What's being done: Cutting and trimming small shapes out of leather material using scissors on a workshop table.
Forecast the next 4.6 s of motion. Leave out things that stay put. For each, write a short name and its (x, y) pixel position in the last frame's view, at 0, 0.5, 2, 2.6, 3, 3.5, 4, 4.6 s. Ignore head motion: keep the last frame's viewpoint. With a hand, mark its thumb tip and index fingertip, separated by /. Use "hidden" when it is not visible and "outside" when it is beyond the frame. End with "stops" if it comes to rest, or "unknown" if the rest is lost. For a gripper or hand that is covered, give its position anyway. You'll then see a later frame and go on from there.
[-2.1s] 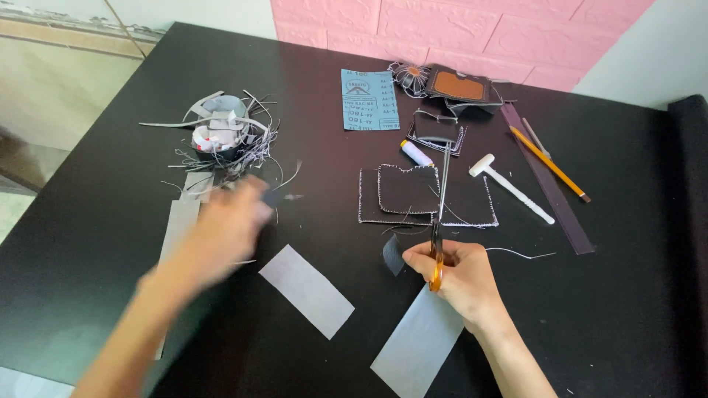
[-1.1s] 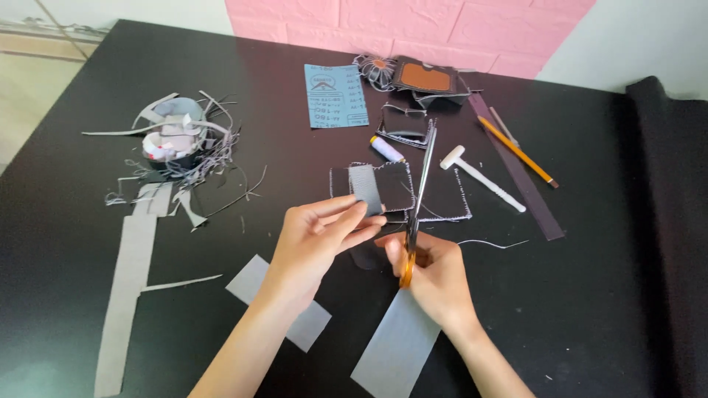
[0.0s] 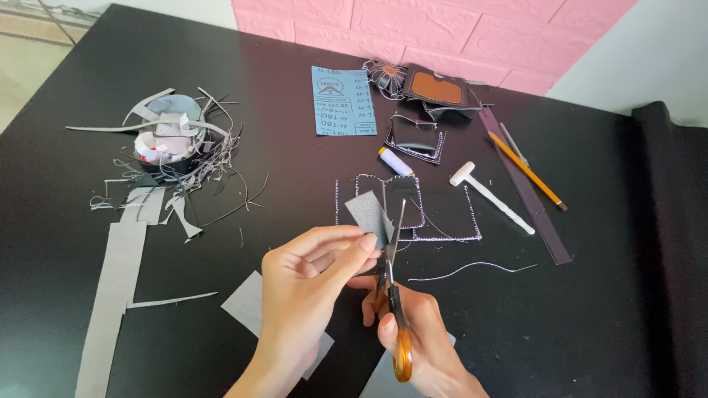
orange-handled scissors: (391, 279) (392, 277) (386, 289) (386, 284) (386, 288) (389, 293) (390, 294) (387, 288)
small gray leather piece: (370, 217) (368, 223) (351, 221) (350, 218) (353, 227) (358, 237) stops
left hand: (372, 244)/(368, 238) (375, 249)/(373, 251) (355, 244)/(357, 235) (348, 234)/(353, 232) (346, 244)/(353, 236) (348, 252)/(355, 241) (351, 254)/(360, 257) (353, 253)/(359, 243)
right hand: (385, 314)/(348, 296) (386, 311)/(370, 328) (386, 320)/(359, 334) (382, 324)/(364, 336) (386, 321)/(364, 339) (391, 331)/(369, 340) (394, 331)/(368, 340) (388, 328)/(365, 339)

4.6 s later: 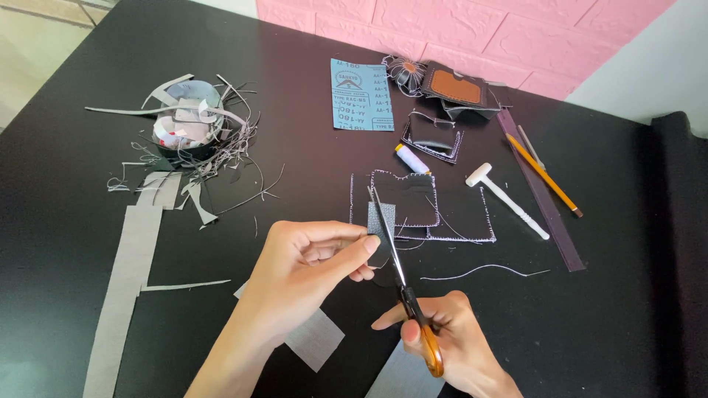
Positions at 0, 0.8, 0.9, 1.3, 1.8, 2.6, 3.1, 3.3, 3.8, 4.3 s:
orange-handled scissors: (404, 284) (406, 281) (405, 282) (411, 295) (459, 267) (406, 282) (404, 283) (405, 282) stops
small gray leather piece: (381, 230) (386, 226) (385, 227) (365, 201) (379, 205) (381, 212) (386, 220) (388, 221) (385, 217) (378, 228)
left hand: (375, 246)/(379, 237) (381, 244)/(379, 248) (383, 248)/(373, 256) (352, 212)/(337, 231) (387, 242)/(374, 223) (381, 237)/(375, 219) (393, 248)/(383, 225) (393, 246)/(385, 224) (374, 226)/(360, 217) (385, 243)/(390, 220)
right hand: (406, 323)/(378, 334) (409, 319)/(380, 329) (403, 320)/(378, 327) (434, 326)/(392, 356) (453, 300)/(396, 299) (409, 310)/(352, 296) (403, 315)/(355, 306) (406, 316)/(358, 308) (410, 312)/(362, 299) (405, 307)/(366, 299)

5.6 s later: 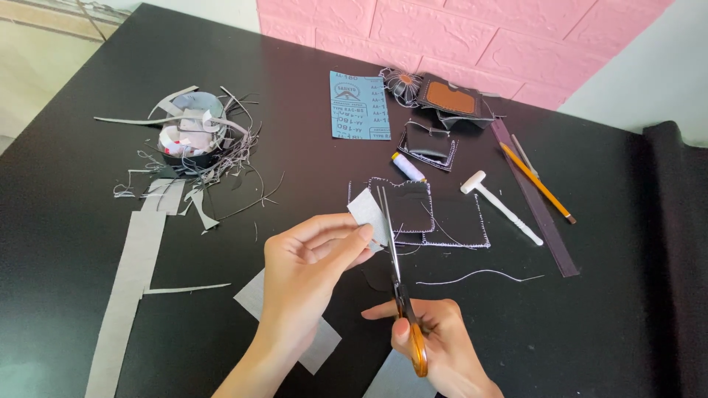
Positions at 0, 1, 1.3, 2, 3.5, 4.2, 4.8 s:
orange-handled scissors: (398, 282) (398, 284) (401, 285) (403, 289) (410, 292) (404, 289) (403, 288)
small gray leather piece: (368, 217) (374, 225) (374, 222) (375, 228) (386, 246) (381, 242) (381, 240)
left hand: (368, 234)/(368, 228) (368, 235)/(370, 229) (367, 232)/(369, 225) (366, 238)/(369, 227) (376, 250)/(382, 243) (374, 246)/(378, 237) (375, 245)/(378, 236)
right hand: (394, 315)/(364, 326) (395, 315)/(367, 329) (399, 324)/(373, 330) (399, 324)/(376, 332) (421, 324)/(384, 338) (408, 322)/(375, 333) (408, 322)/(371, 332)

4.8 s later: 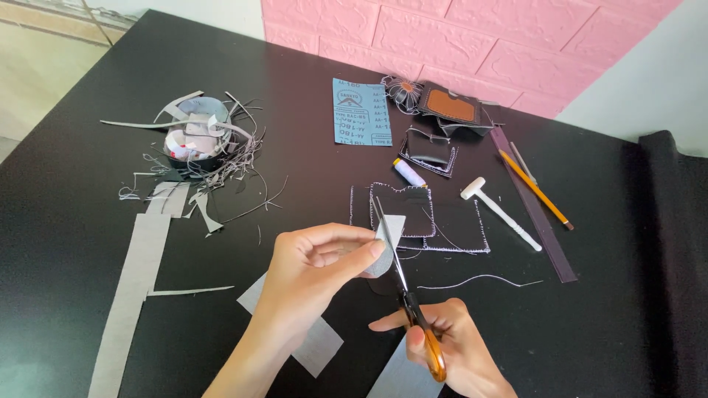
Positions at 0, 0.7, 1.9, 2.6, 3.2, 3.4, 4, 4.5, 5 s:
orange-handled scissors: (406, 291) (422, 286) (434, 288) (430, 287) (428, 288) stops
small gray leather piece: (385, 243) (224, 155) (427, 242) (420, 241) (416, 240) (414, 239) (413, 243) (412, 240) (408, 238)
left hand: (379, 249)/(382, 240) (235, 183)/(214, 151) (423, 248)/(423, 238) (418, 249)/(419, 242) (415, 248)/(415, 240) (413, 247)/(413, 240) (412, 248)/(412, 238) (411, 247)/(410, 238) (405, 244)/(407, 236)
right hand: (411, 325)/(373, 335) (436, 316)/(380, 321) (454, 329)/(377, 311) (443, 329)/(384, 321) (437, 330)/(384, 323) (433, 331)/(386, 325) (440, 334)/(384, 326) (421, 329)/(388, 328) (412, 325)/(392, 331)

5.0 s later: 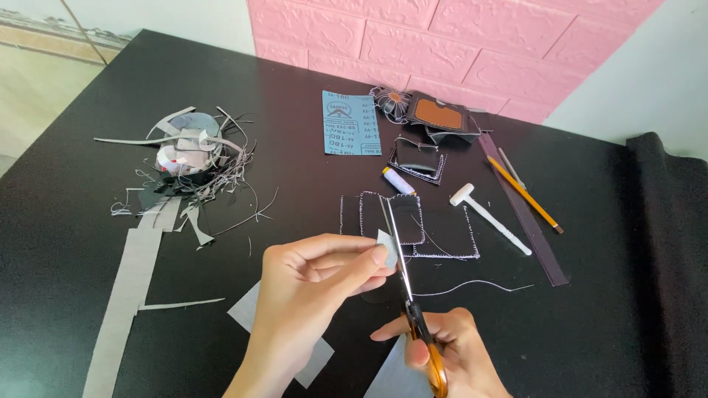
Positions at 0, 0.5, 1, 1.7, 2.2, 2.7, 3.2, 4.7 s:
orange-handled scissors: (410, 301) (400, 306) (357, 297) (261, 269) (245, 267) (248, 268) (245, 245) (528, 352)
small gray leather piece: (387, 248) (374, 258) (313, 251) (203, 233) (181, 236) (179, 236) (184, 229) (395, 277)
left hand: (383, 254)/(387, 246) (368, 260)/(374, 251) (307, 249)/(316, 242) (194, 231)/(209, 225) (172, 234)/(185, 232) (172, 235)/(183, 234) (178, 236)/(189, 222) (385, 286)/(388, 281)
right hand: (398, 334)/(379, 341) (393, 338)/(370, 344) (351, 326)/(336, 343) (260, 296)/(267, 325) (245, 295)/(260, 326) (245, 297)/(260, 326) (247, 261)/(272, 325) (515, 379)/(554, 392)

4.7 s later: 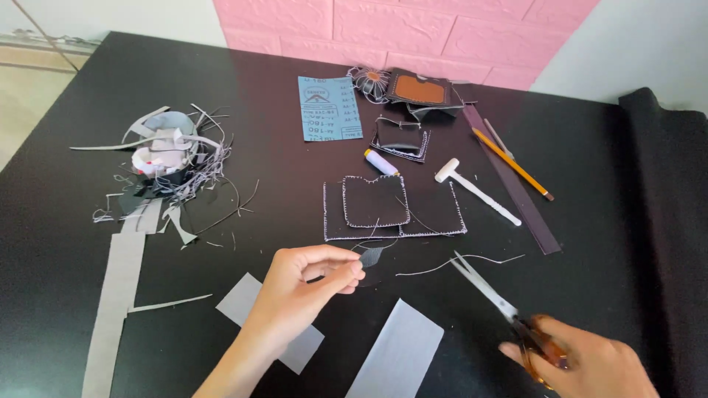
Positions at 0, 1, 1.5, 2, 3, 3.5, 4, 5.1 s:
small gray leather piece: (371, 256) (360, 243) (333, 231) (352, 247) (352, 250) (344, 240) (350, 244) (349, 268)
larger leaf-shaped dark leather piece: hidden hidden (365, 258) (378, 242) (370, 244) (373, 245) (370, 248) (382, 241)
left hand: (359, 267)/(365, 262) (360, 260)/(359, 231) (340, 239)/(342, 237) (357, 257)/(363, 247) (357, 265)/(361, 254) (347, 245)/(350, 248) (355, 258)/(358, 249) (354, 273)/(354, 286)
right hand: (503, 347)/(542, 356) (390, 290)/(389, 255) (374, 267)/(373, 252) (385, 257)/(383, 247) (379, 258)/(371, 248) (382, 257)/(378, 248) (379, 259)/(375, 255) (392, 250)/(389, 246)

